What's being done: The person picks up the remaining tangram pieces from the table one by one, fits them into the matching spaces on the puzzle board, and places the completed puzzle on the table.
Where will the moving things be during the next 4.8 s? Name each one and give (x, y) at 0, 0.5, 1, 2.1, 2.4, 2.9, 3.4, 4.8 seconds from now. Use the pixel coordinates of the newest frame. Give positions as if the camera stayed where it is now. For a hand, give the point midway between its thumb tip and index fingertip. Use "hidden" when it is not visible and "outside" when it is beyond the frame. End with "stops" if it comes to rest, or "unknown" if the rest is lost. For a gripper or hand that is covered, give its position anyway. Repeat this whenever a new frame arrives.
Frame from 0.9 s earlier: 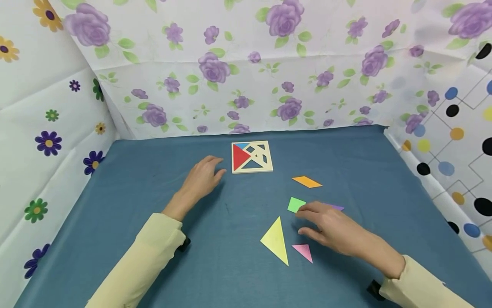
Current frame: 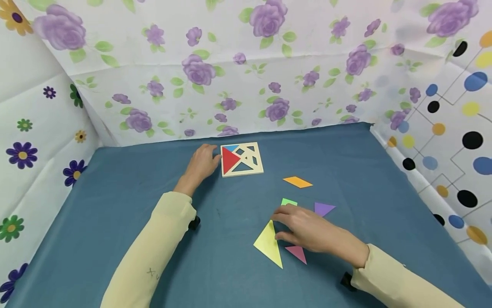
wooden tangram puzzle board: (241, 159) (241, 159) (241, 159) (241, 159) (241, 159) (242, 160) (242, 160) (244, 174)
large yellow triangle piece: (269, 244) (269, 244) (269, 244) (269, 244) (269, 244) (270, 244) (270, 244) (281, 244)
left hand: (216, 151) (220, 147) (220, 145) (224, 147) (224, 147) (224, 147) (225, 147) (227, 160)
right hand: (269, 227) (268, 226) (265, 229) (264, 233) (266, 234) (267, 234) (268, 233) (283, 230)

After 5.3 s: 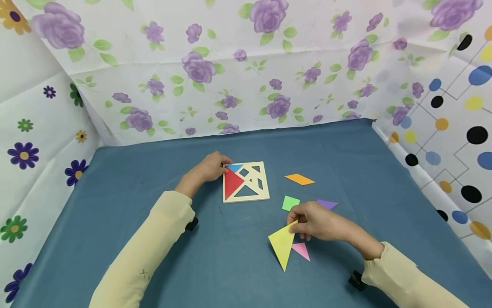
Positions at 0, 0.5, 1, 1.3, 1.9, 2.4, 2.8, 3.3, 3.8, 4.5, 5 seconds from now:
wooden tangram puzzle board: (245, 181) (246, 192) (247, 200) stops
large yellow triangle piece: (283, 243) (282, 244) (282, 244) (282, 244) (282, 245) (279, 242) (277, 238) (275, 231) (278, 216) (274, 213) (272, 210)
left hand: (228, 166) (228, 175) (227, 182) (228, 184) (226, 185) (226, 185) (226, 186) (226, 186) (225, 185) (224, 186) (221, 183)
right hand: (285, 228) (284, 228) (284, 230) (284, 231) (284, 231) (284, 232) (285, 229) (285, 220) (283, 205) (284, 209) (282, 209)

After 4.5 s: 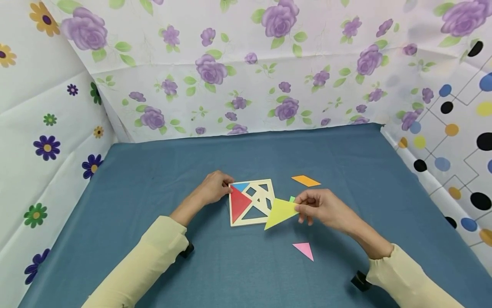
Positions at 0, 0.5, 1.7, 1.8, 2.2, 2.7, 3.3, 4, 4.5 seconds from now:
large yellow triangle piece: (281, 211) (278, 209) (267, 206) (267, 205) (263, 202) (263, 198) (263, 195) (262, 199) (259, 203)
right hand: (290, 209) (288, 208) (273, 200) (273, 201) (271, 198) (268, 197) (263, 187) (260, 190) (256, 192)

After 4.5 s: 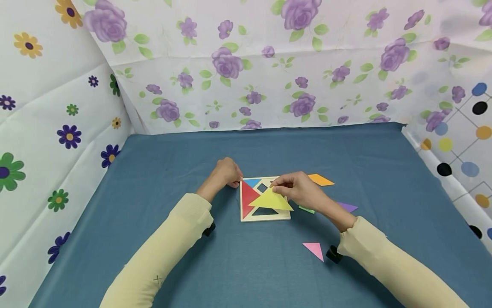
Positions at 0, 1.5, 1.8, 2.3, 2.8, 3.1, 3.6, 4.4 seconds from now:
large yellow triangle piece: (271, 200) (267, 208) stops
right hand: (268, 189) (263, 195) (261, 196) stops

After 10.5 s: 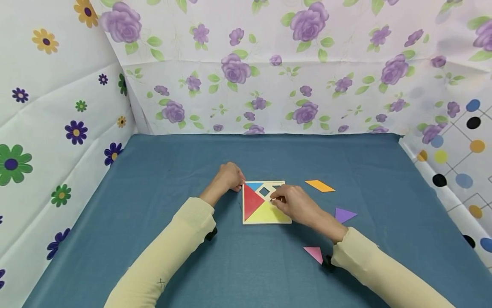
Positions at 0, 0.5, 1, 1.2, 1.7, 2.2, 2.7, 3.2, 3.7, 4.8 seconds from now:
right hand: (268, 199) (276, 200) (287, 200) (293, 198) (304, 193) (312, 188) (313, 184) (312, 180) stops

